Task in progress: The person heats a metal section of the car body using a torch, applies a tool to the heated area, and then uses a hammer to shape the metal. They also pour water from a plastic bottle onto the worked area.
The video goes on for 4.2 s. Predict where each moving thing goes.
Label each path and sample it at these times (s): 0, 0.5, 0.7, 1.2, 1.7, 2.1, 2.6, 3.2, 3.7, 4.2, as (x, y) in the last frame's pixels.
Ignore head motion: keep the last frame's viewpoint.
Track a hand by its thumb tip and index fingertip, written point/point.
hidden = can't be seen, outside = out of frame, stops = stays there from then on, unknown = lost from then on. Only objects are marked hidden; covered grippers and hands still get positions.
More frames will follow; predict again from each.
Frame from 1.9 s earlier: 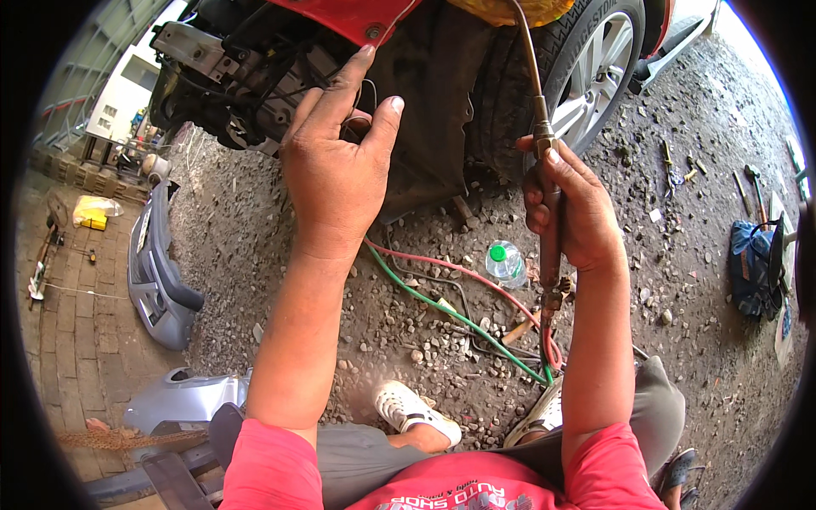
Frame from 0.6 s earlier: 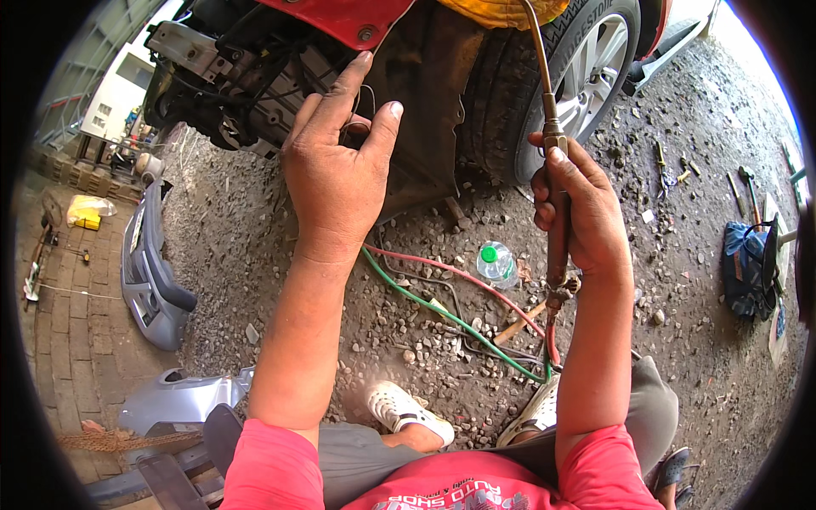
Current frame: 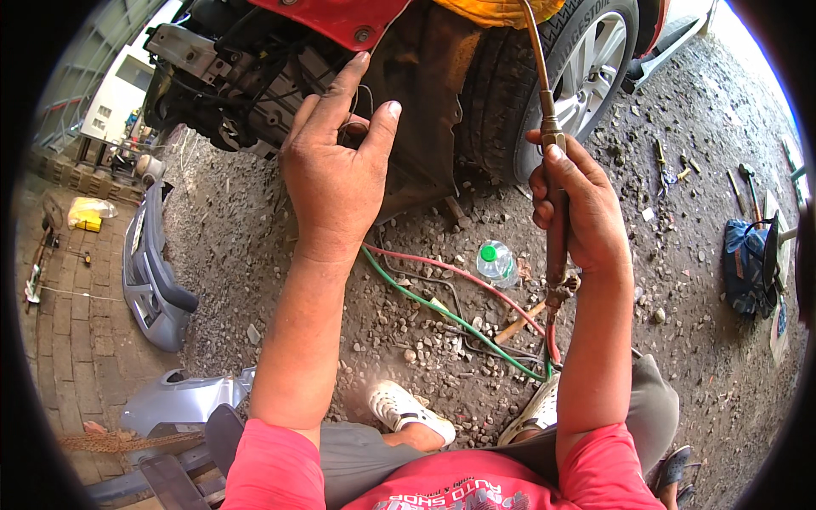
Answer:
gas welding torch: (553, 150) (552, 150) (552, 150) (527, 181) (553, 173) (577, 157) (567, 144) stops
thin metal filler wire: (366, 61) (364, 61) (365, 60) (340, 116) (360, 95) (380, 63) (379, 52) stops
left hand: (389, 112)/(369, 61) (392, 111)/(369, 60) (393, 110)/(371, 59) (367, 203)/(328, 154) (386, 166)/(356, 111) (403, 121)/(375, 71) (401, 115)/(374, 64) stops
right hand: (551, 148)/(532, 141) (551, 147)/(530, 141) (550, 148)/(532, 141) (526, 185)/(509, 176) (553, 178)/(533, 171) (576, 160)/(555, 151) (565, 149)/(545, 140) stops

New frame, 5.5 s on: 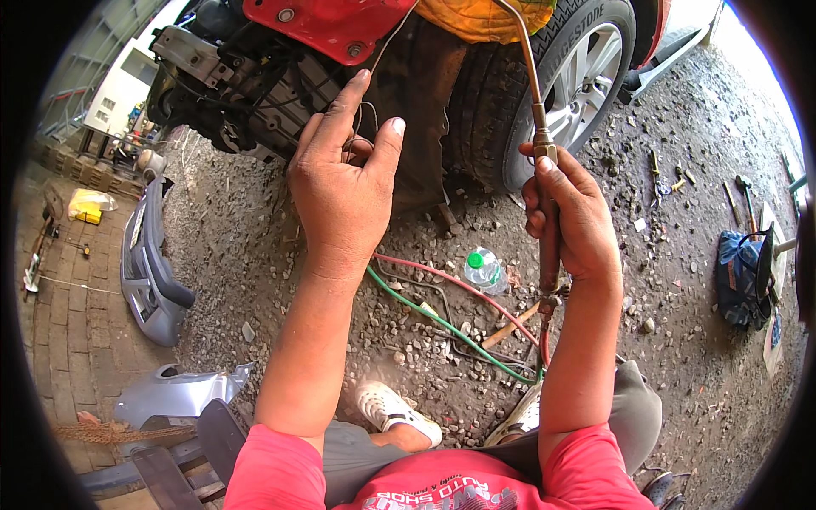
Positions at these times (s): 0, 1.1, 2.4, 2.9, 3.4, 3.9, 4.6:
gas welding torch: (544, 156) (544, 155) (529, 169) (533, 169) (343, 267) (261, 287) (270, 299)
thin metal filler wire: (372, 69) (375, 65) (335, 119) (365, 136) (328, 198) (226, 225) (256, 231)
left hand: (393, 129)/(370, 79) (393, 125)/(370, 77) (356, 184)/(324, 140) (373, 212)/(345, 162) (335, 265)/(339, 240) (225, 263)/(246, 268) (242, 267)/(266, 276)
right hand: (541, 161)/(524, 155) (539, 161)/(522, 154) (524, 175)/(509, 167) (526, 181)/(509, 170) (354, 304)/(369, 278) (386, 389)/(359, 355) (397, 421)/(406, 418)

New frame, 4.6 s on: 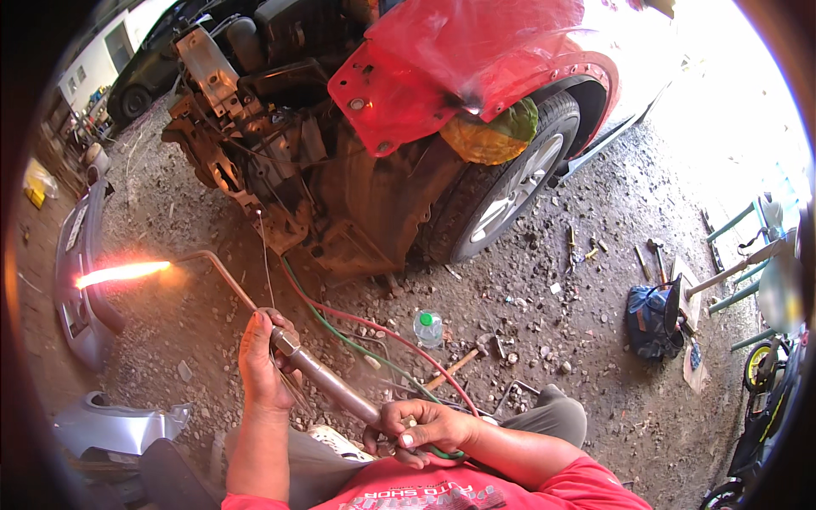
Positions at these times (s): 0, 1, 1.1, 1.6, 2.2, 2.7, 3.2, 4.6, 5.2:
gas welding torch: (286, 343) (316, 349) (327, 343) (545, 334) (521, 310) (495, 298) (495, 300) (495, 286) (494, 286)
thin metal filler wire: (269, 280) (297, 262) (306, 254) (546, 266) (539, 235) (517, 208) (516, 209) (508, 193) (510, 190)
left hand: (255, 312)/(273, 322) (291, 317)/(310, 322) (303, 308)/(323, 313) (564, 349)/(557, 300) (521, 316)/(529, 292) (485, 247)/(507, 275) (484, 248)/(507, 275) (484, 235)/(506, 258) (485, 237)/(507, 259)
right hand: (402, 436)/(404, 436) (441, 454)/(443, 448) (450, 454)/(453, 448) (476, 436)/(486, 442) (491, 411)/(491, 395) (473, 394)/(480, 375) (475, 392)/(476, 378) (477, 382)/(477, 373) (475, 382)/(476, 372)

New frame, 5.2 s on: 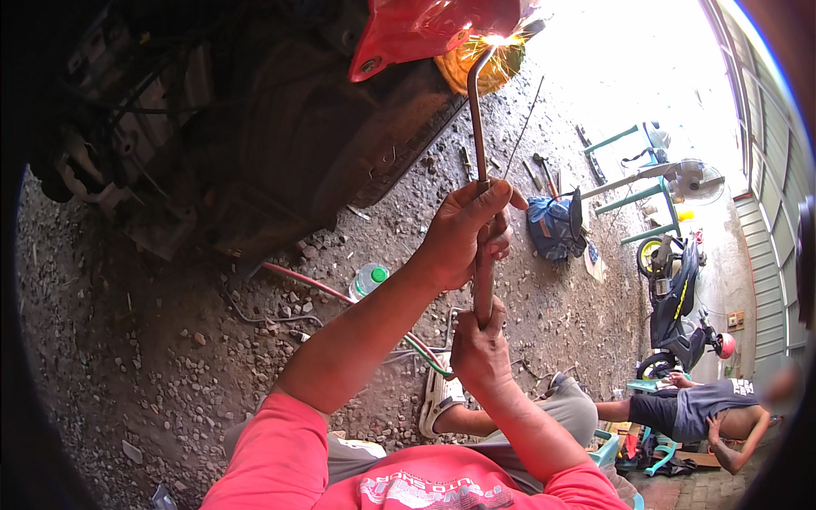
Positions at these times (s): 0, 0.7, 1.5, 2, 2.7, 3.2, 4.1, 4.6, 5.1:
gas welding torch: (485, 232) (484, 235) (600, 302) (604, 259) (500, 262) (530, 262) stops
wooden-handled hammer: hidden hidden (409, 307) (409, 307) (409, 307) (409, 307) (528, 145) (519, 111) (514, 101)
left hand: (497, 183)/(516, 205) (498, 186)/(516, 208) (570, 287)/(569, 285) (455, 340)/(466, 297) (251, 438)/(216, 413) (269, 417)/(224, 401) unknown
right hand: (464, 330)/(464, 321) (461, 333)/(461, 322) (467, 378)/(475, 376) (547, 270)/(559, 249) (487, 290)/(478, 298) (413, 315)/(400, 297) (475, 164)/(465, 130) (479, 128)/(463, 107) (476, 125)/(462, 101)

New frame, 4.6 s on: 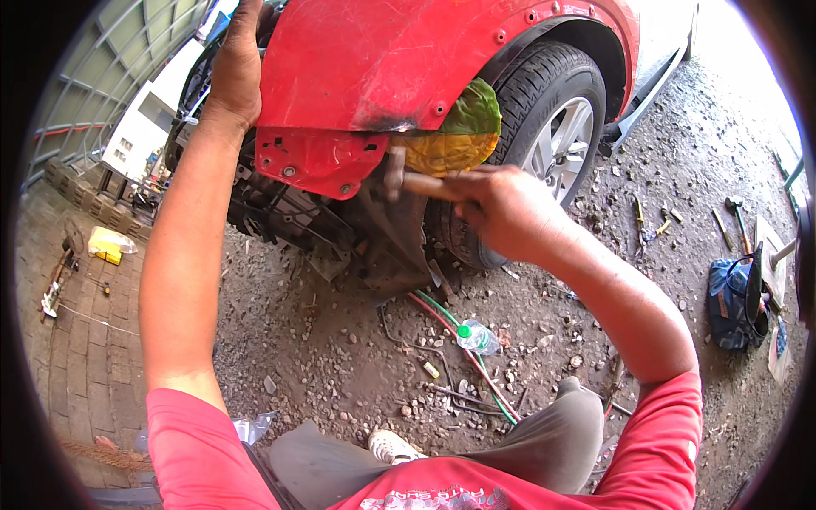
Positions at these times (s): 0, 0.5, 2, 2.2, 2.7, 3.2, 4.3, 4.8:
wooden-handled hammer: (440, 189) (438, 178) (435, 173) (437, 171) (425, 211) (407, 174) (580, 258) (574, 304)
right hand: (468, 204)/(450, 186) (469, 200)/(455, 178) (461, 187)/(451, 179) (465, 195)/(450, 183) (423, 229)/(420, 227) (394, 187)/(390, 189) (573, 285)/(581, 270) (468, 354)/(479, 318)

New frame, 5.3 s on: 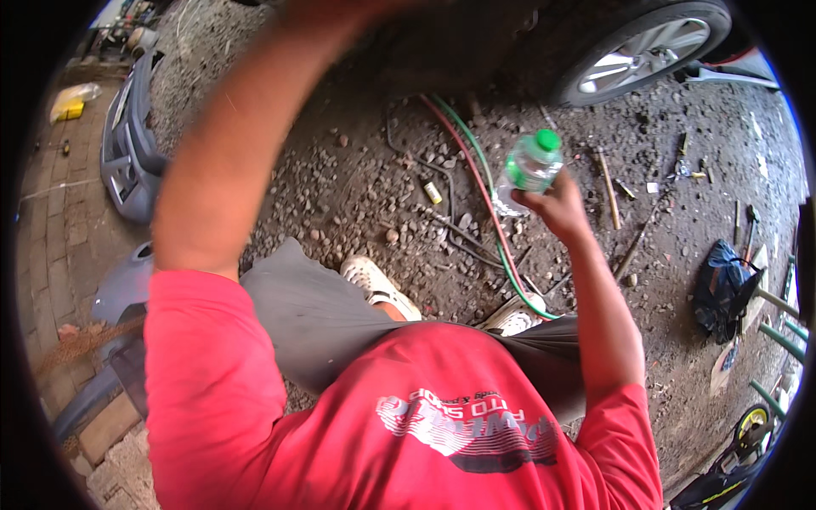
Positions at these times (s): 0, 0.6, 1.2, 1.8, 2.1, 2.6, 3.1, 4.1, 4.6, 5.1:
thin metal filler wire: hidden hidden (421, 165) (442, 180) (442, 182) (452, 174) (452, 171) (403, 138) hidden hidden
plastic water bottle with green cap: (528, 172) (490, 175) (506, 185) (530, 195) (530, 195) (536, 192) (541, 195) (547, 194) (634, 205) (778, 273)
left hand: (490, 12)/outside (357, 212)/(343, 195) (386, 183)/(369, 181) (413, 195)/(348, 201) (418, 195)/(342, 206) (430, 178)/(364, 202) (432, 174)/(389, 188) (364, 118)/(316, 159) (186, 148)/(177, 174) (275, 232)/(270, 242)
right hand: (521, 195)/(538, 160) (507, 220)/(523, 179) (500, 227)/(508, 180) (502, 223)/(509, 176) (502, 222)/(507, 173) (505, 218)/(510, 168) (510, 222)/(514, 170) (500, 225)/(504, 170) (529, 211)/(527, 156) (585, 254)/(544, 169)

